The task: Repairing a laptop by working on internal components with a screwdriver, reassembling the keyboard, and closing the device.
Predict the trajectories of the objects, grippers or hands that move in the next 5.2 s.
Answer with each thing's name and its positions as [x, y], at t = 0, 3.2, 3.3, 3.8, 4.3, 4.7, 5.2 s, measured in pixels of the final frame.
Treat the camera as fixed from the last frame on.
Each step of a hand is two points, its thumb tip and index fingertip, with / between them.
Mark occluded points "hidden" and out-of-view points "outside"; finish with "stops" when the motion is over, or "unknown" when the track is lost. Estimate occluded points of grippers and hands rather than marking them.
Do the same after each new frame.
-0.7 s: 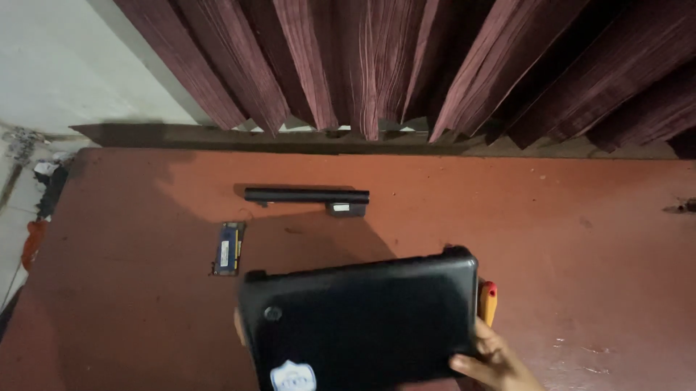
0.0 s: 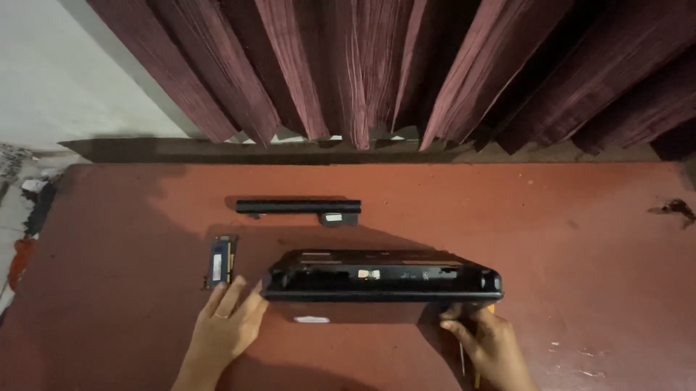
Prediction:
black laptop: [381, 285] [382, 269] [382, 269] [382, 269] [382, 269] [382, 269] [373, 256]
yellow screwdriver with red cap: [484, 331] hidden hidden hidden outside [516, 308] [437, 275]
left hand: [266, 310]/[264, 304] [375, 315]/[377, 308] [375, 325]/[373, 321] [370, 316]/[372, 317] [372, 325]/[378, 313] [230, 275]/[237, 232] [297, 271]/[304, 245]

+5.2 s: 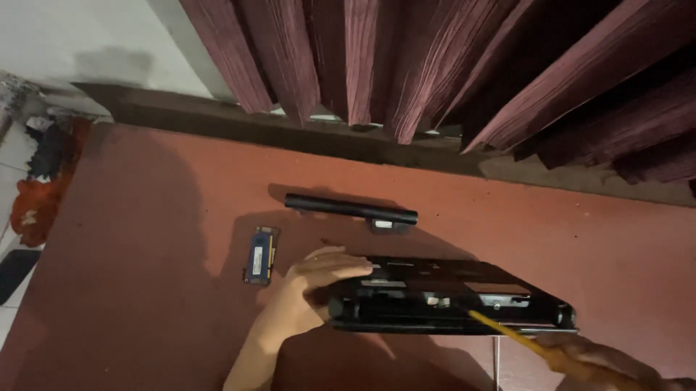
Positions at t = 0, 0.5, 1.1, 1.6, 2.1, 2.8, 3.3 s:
yellow screwdriver with red cap: [549, 355] [446, 347] [387, 344] [391, 339] [392, 350] [403, 330] [403, 323]
left hand: [355, 295]/[371, 272] [356, 296]/[366, 274] [333, 303]/[362, 277] [334, 294]/[357, 266] [379, 313]/[396, 313] [394, 319]/[402, 302] [390, 364]/[410, 287]
right hand: [624, 388]/[566, 364] [447, 356]/[441, 325] [378, 352]/[383, 307] [398, 336]/[430, 358] [399, 276]/[416, 292] [389, 375]/[396, 331] [396, 352]/[403, 315]

